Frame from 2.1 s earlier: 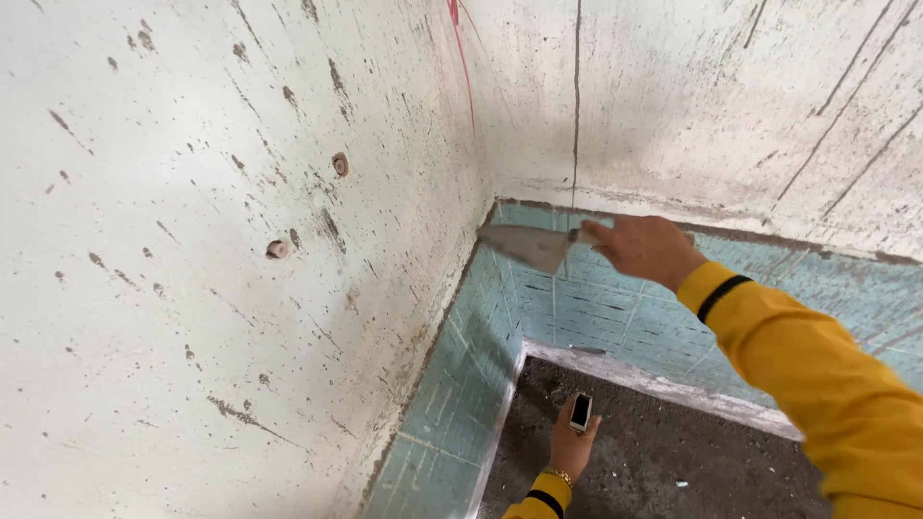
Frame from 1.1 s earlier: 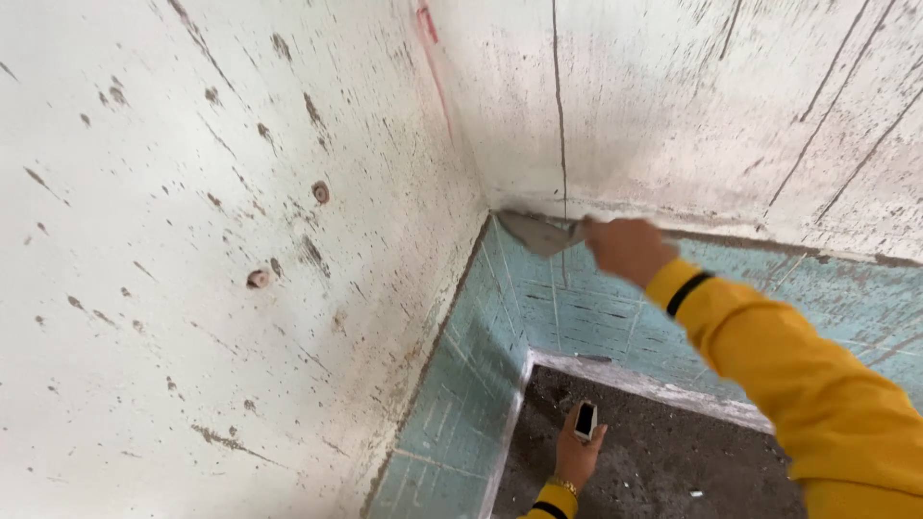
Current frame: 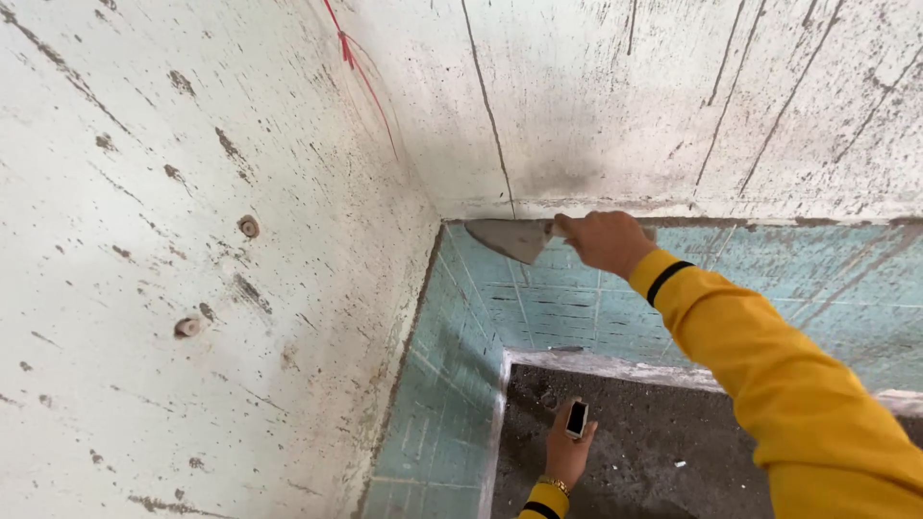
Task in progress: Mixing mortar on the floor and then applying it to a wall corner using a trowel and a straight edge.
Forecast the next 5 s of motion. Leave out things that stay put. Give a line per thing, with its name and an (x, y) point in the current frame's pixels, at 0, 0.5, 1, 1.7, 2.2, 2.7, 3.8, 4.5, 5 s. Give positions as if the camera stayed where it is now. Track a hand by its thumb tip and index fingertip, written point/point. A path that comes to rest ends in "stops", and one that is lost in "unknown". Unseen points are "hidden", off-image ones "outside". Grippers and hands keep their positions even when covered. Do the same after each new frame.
pointed steel trowel with wooden handle: (525, 238) (561, 247) (627, 285) outside outside outside outside (834, 311) (725, 208)
hollow aluminium straight edge: (578, 422) (563, 428) (582, 409) (793, 438) (908, 467) (842, 420) (737, 364) (699, 357) (685, 369)
left hand: (594, 424)/(577, 398) (577, 423)/(561, 403) (598, 400)/(579, 384) (804, 411)/(785, 401) (921, 429)/(887, 413) (868, 411)/(839, 387) (760, 367)/(750, 339) (710, 358)/(708, 329) (690, 367)/(676, 347)
right hand: (559, 245)/(547, 233) (607, 254)/(594, 228) (690, 311)/(690, 289) outside outside outside (905, 360)/outside (841, 390)/(863, 370) (797, 264)/(795, 239)

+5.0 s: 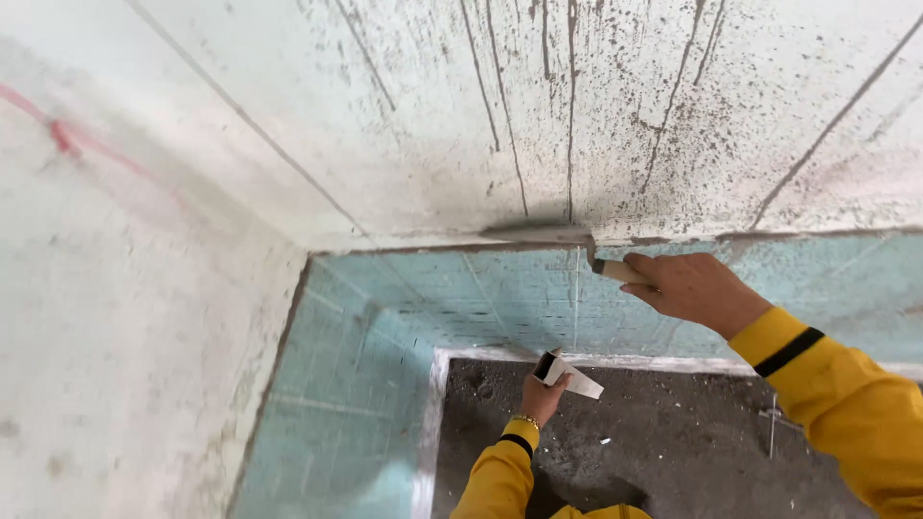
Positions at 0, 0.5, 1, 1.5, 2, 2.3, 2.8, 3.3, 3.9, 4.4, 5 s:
pointed steel trowel with wooden handle: (565, 235) (529, 235) (526, 233) (491, 224) (486, 219) (481, 216) (533, 233) (561, 219) (572, 228) (535, 215) (536, 211)
hollow aluminium straight edge: (568, 376) (581, 399) (559, 422) (557, 432) (572, 432) (600, 441) (582, 433) (590, 392) (595, 426) (592, 402) (565, 372)
left hand: (572, 375)/(562, 354) (588, 391)/(569, 377) (567, 412)/(549, 403) (571, 434)/(549, 416) (588, 433)/(563, 418) (616, 438)/(584, 418) (600, 427)/(573, 410) (606, 407)/(578, 395) (591, 402)/(566, 398) (603, 381)/(577, 375) (527, 317)/(505, 322)
right hand: (626, 291)/(629, 263) (595, 284)/(596, 262) (578, 275)/(583, 253) (547, 274)/(555, 254) (536, 261)/(537, 243) (531, 258)/(535, 243) (586, 263)/(584, 247) (630, 267)/(622, 242) (624, 266)/(612, 242) (597, 260)/(592, 241) (590, 256)/(582, 239)

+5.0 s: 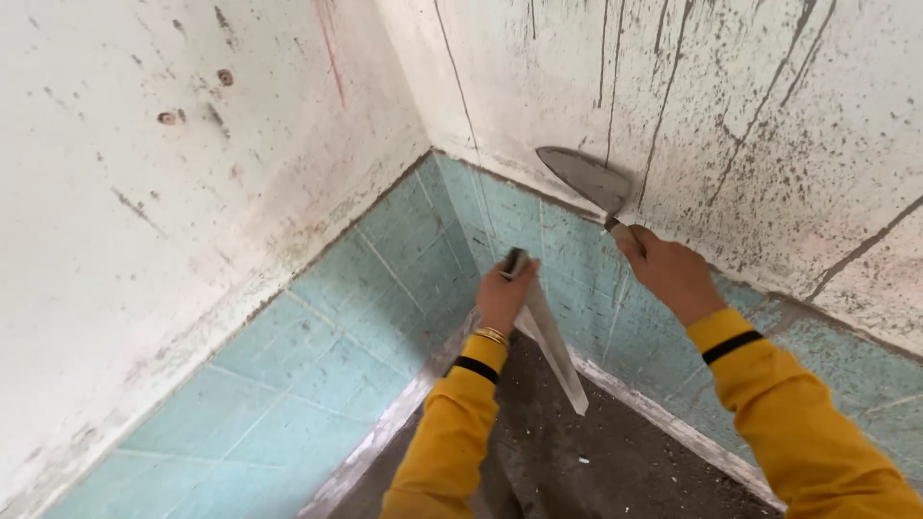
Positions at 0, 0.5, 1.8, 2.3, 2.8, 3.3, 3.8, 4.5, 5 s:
pointed steel trowel with wooden handle: (601, 187) (574, 191) (589, 192) (577, 186) (550, 177) (549, 181) (530, 178) (546, 178) (550, 177)
hollow aluminium straight edge: (545, 326) (483, 236) (525, 174) (511, 174) (505, 200) (488, 258) (415, 322) hidden hidden
left hand: (541, 264)/(525, 264) (464, 162)/(455, 155) (504, 55)/(501, 62) (479, 69)/(478, 75) (477, 122)/(475, 123) (461, 206)/(448, 207) (376, 276)/(364, 278) (417, 268)/(381, 241) (547, 240)/(552, 241)
right hand: (621, 246)/(630, 234) (590, 243)/(604, 238) (604, 252)/(619, 240) (590, 238)/(603, 233) (563, 222)/(574, 219) (561, 223)/(574, 221) (543, 216)/(556, 213) (560, 225)/(571, 217) (566, 232)/(579, 222)

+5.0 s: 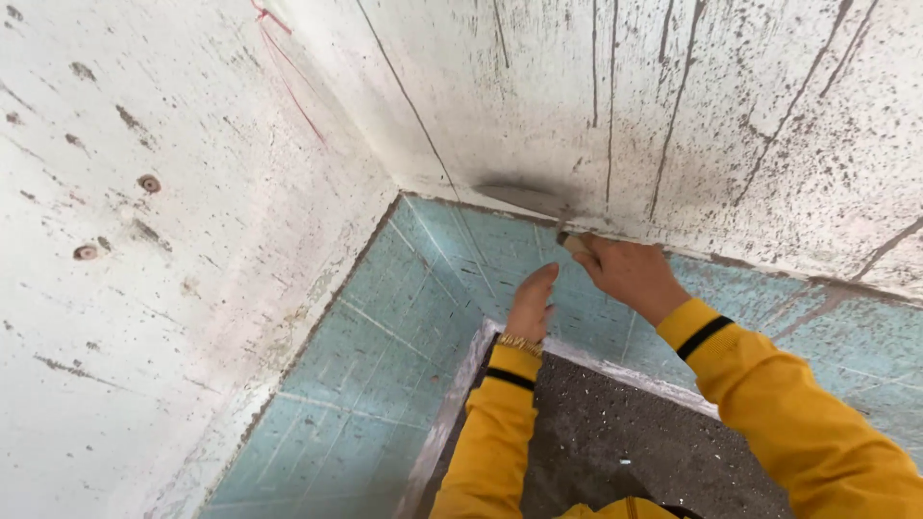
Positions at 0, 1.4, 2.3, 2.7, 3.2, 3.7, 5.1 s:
pointed steel trowel with wooden handle: (544, 203) (536, 207) (524, 208) (527, 213) (551, 215) (558, 212) (765, 235)
left hand: (553, 267)/(555, 263) (564, 250)/(574, 257) (549, 252)/(563, 254) (556, 257)/(568, 263) (576, 262)/(590, 271) (581, 261)/(592, 276) (674, 366)/(694, 366)
right hand: (577, 259)/(586, 243) (572, 262)/(575, 247) (559, 260)/(562, 248) (566, 262)/(569, 246) (591, 272)/(590, 254) (596, 269)/(596, 250) (824, 324)/(834, 295)

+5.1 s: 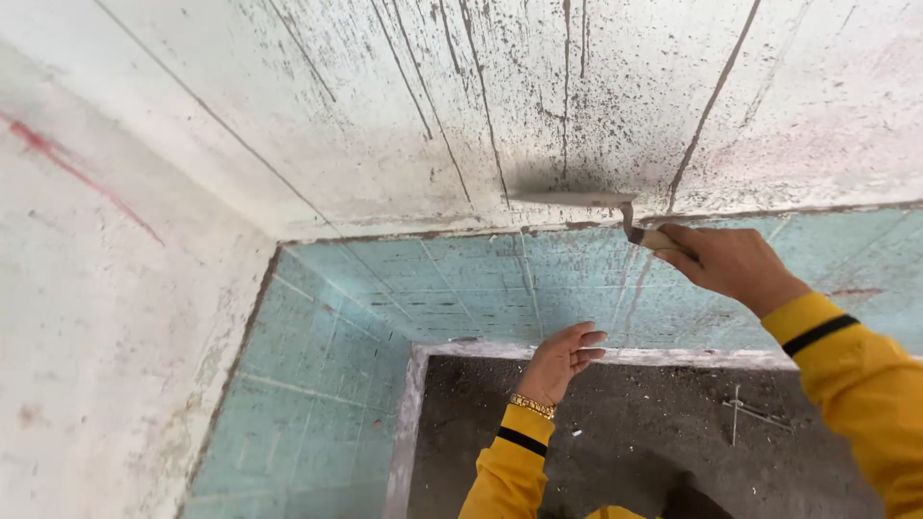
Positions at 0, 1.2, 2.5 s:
pointed steel trowel with wooden handle: (603, 200) (598, 207) (712, 203)
left hand: (575, 331)/(591, 325) (684, 287)/(691, 268) (717, 289)/(737, 280)
right hand: (663, 258)/(664, 233) (650, 251)/(638, 227) (787, 251)/(770, 221)

